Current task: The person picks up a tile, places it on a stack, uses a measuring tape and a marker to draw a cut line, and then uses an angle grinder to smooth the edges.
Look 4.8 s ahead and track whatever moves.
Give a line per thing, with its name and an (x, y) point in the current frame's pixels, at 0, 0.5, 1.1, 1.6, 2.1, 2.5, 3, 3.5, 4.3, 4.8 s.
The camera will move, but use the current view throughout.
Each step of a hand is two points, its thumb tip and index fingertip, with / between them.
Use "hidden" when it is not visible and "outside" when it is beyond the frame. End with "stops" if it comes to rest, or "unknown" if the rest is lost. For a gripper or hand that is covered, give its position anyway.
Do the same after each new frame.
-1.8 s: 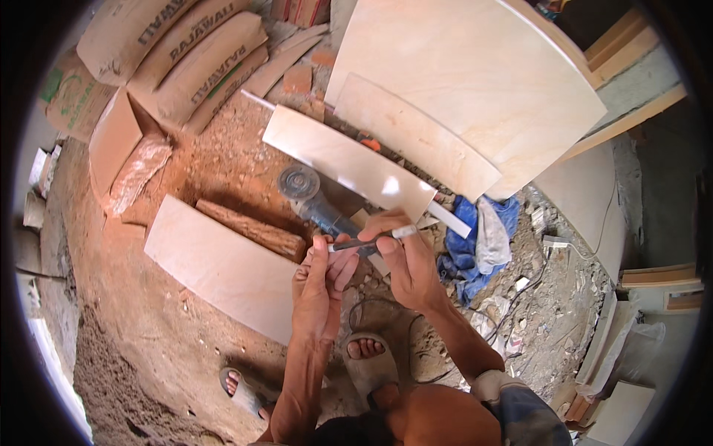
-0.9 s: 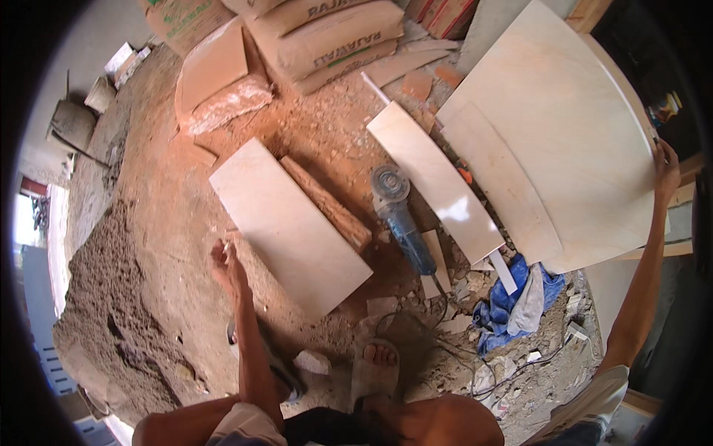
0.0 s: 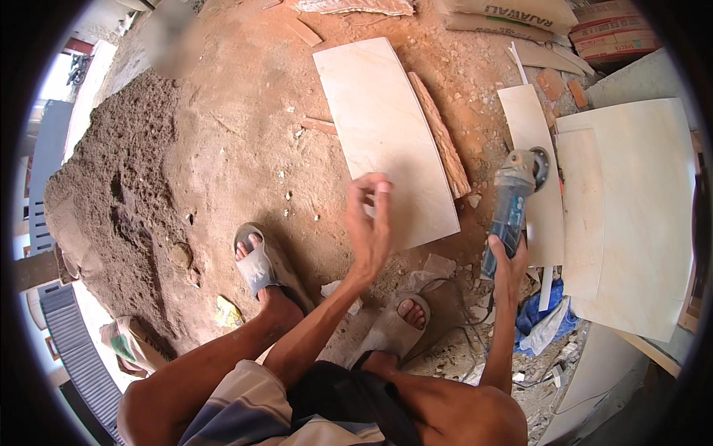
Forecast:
blue angle grinder: (510, 210) (483, 228) (448, 206) (447, 153) (379, 90) (376, 80) stops
wide rectangular cream ceramic tile: (390, 140) (390, 140) (390, 140) (376, 144) (374, 165) (367, 156) stops
left hand: (388, 186)/(381, 176) (460, 216)/(480, 239) (390, 168)/(424, 186) (359, 173)/(341, 168) (356, 198)/(335, 192) (371, 194)/(346, 195) (370, 203)/(345, 204) stops
right hand: (490, 238)/(502, 227) (472, 299)/(448, 255) (433, 276)/(424, 232) (423, 213)/(436, 187) (375, 132)/(392, 117) (369, 107)/(387, 91) (365, 102)/(383, 95) stops

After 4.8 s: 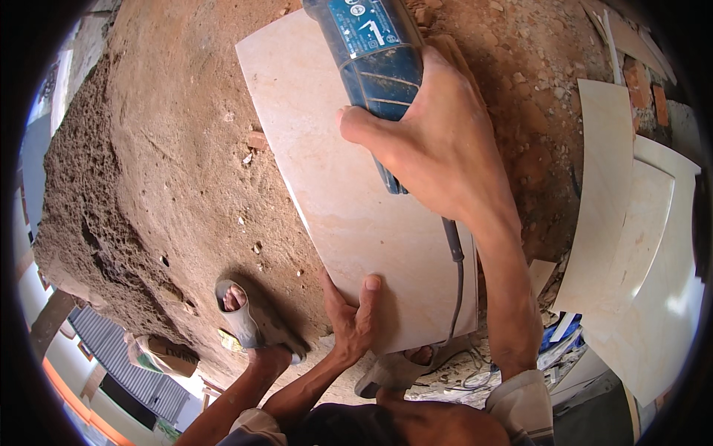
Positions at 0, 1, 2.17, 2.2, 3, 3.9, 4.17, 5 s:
blue angle grinder: (373, 49) (385, 58) (385, 61) (385, 61) (381, 53) (391, 69) (392, 57) (389, 70)
right hand: (351, 120)/(392, 94) (366, 134)/(404, 112) (368, 144)/(401, 125) (369, 145)/(402, 125) (374, 133)/(405, 145) (375, 152)/(407, 137) (379, 137)/(415, 161) (386, 153)/(416, 163)

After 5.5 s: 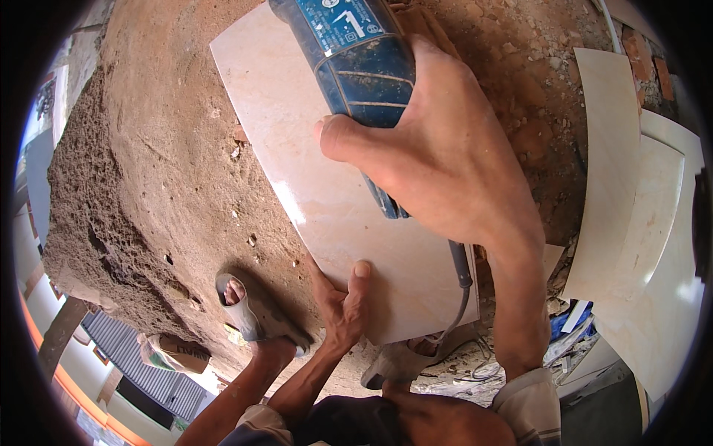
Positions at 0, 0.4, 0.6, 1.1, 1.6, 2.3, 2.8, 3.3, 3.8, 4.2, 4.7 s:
blue angle grinder: (354, 47) (356, 51) (358, 50) (351, 48) (358, 60) (368, 67) (375, 73) (383, 76) (362, 51) (359, 38) (360, 42)
right hand: (342, 136)/(379, 118) (343, 133)/(382, 108) (340, 133)/(383, 111) (338, 121)/(375, 100) (342, 142)/(383, 113) (366, 154)/(399, 125) (361, 156)/(404, 128) (368, 160)/(408, 132) (349, 139)/(389, 129) (352, 122)/(392, 139) (351, 127)/(390, 143)

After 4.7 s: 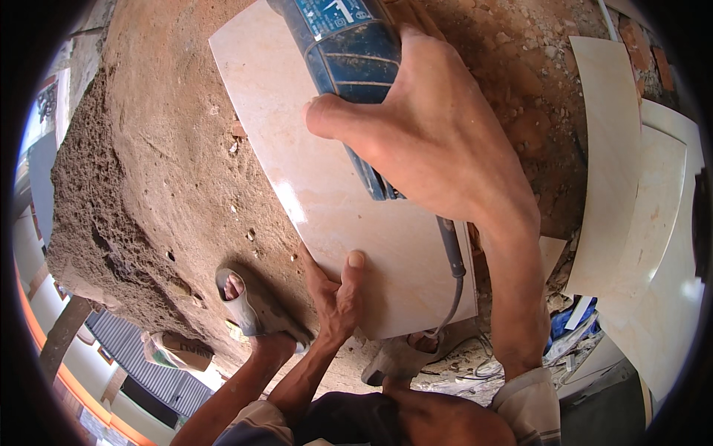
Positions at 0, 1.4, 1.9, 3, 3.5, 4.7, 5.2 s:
blue angle grinder: (343, 32) (355, 53) (351, 55) (357, 65) (358, 72) (360, 73) (361, 80)
right hand: (336, 115)/(378, 131) (349, 137)/(381, 152) (339, 141)/(378, 137) (344, 149)/(381, 130) (353, 156)/(388, 131) (352, 153)/(387, 124) (350, 160)/(387, 137)

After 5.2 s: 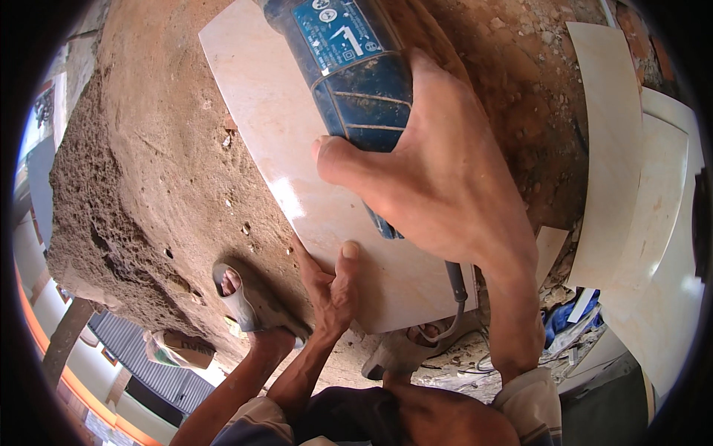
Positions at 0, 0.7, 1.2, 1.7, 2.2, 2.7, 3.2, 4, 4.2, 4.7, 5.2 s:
blue angle grinder: (352, 65) (357, 74) (362, 75) (358, 85) (365, 91) (369, 99) (372, 104) (354, 114) (353, 102) (345, 59) (361, 89)
right hand: (342, 145)/(381, 122) (347, 157)/(381, 129) (351, 153)/(388, 125) (346, 166)/(385, 134) (353, 176)/(390, 139) (353, 181)/(390, 144) (355, 184)/(393, 145) (358, 198)/(394, 155) (357, 176)/(395, 136) (350, 138)/(391, 114) (346, 171)/(390, 127)

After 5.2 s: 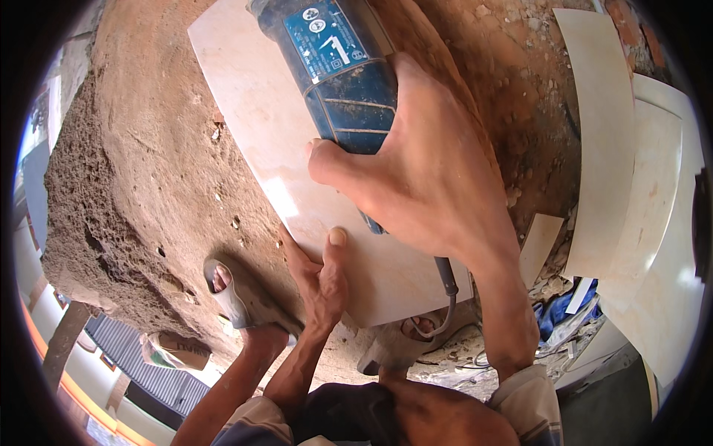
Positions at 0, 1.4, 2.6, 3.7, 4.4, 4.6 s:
blue angle grinder: (341, 72) (433, 90) (377, 27) (372, 26) (386, 44) (386, 45)
wide rectangular cream ceramic tile: (333, 151) (377, 139) (365, 142) stops
left hand: (337, 232)/(296, 206) (387, 191)/(301, 161) (374, 269)/(336, 126) (373, 270)/(334, 130) unknown
right hand: (326, 153)/(372, 111) (420, 185)/(452, 119) (383, 97)/(416, 73) (382, 95)/(418, 86) (382, 115)/(428, 108) (383, 116)/(430, 112)

